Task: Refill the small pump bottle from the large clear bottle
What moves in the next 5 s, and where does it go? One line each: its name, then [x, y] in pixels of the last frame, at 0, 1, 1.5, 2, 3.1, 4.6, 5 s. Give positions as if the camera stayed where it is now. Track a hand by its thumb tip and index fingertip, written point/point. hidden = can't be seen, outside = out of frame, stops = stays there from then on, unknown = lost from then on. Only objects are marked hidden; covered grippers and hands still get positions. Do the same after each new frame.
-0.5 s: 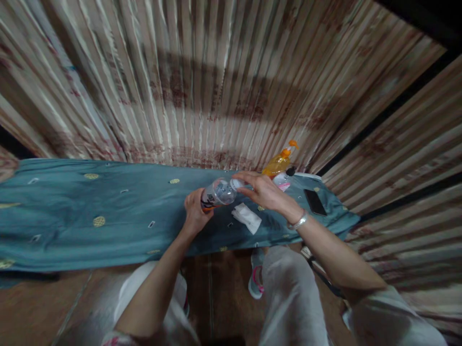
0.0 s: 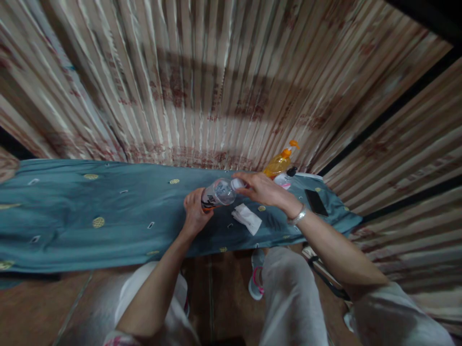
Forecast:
white tissue: [247, 218] [240, 211] [234, 181] [210, 183] [230, 195] [218, 190] [233, 199]
right hand: [232, 190]/[232, 181] [243, 222]/[238, 212] [233, 186]/[233, 173] [218, 187]/[213, 189] [229, 198]/[225, 196] [229, 202]/[220, 192] [230, 198]/[228, 201]

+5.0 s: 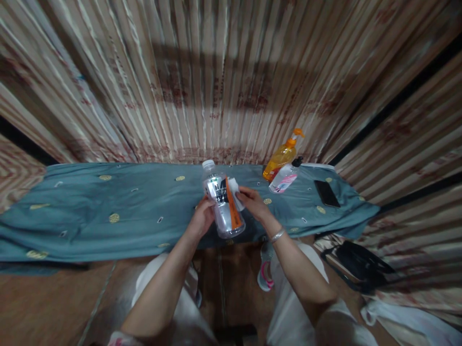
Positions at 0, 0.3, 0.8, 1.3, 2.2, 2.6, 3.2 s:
white tissue: [235, 193] [238, 214] [259, 188] [230, 231] [275, 211] [226, 204] [236, 186]
right hand: [233, 192]/[231, 195] [234, 216]/[233, 216] [252, 193]/[250, 192] [231, 234]/[225, 226] [273, 209]/[272, 204] [230, 209]/[225, 198] [237, 192]/[233, 184]

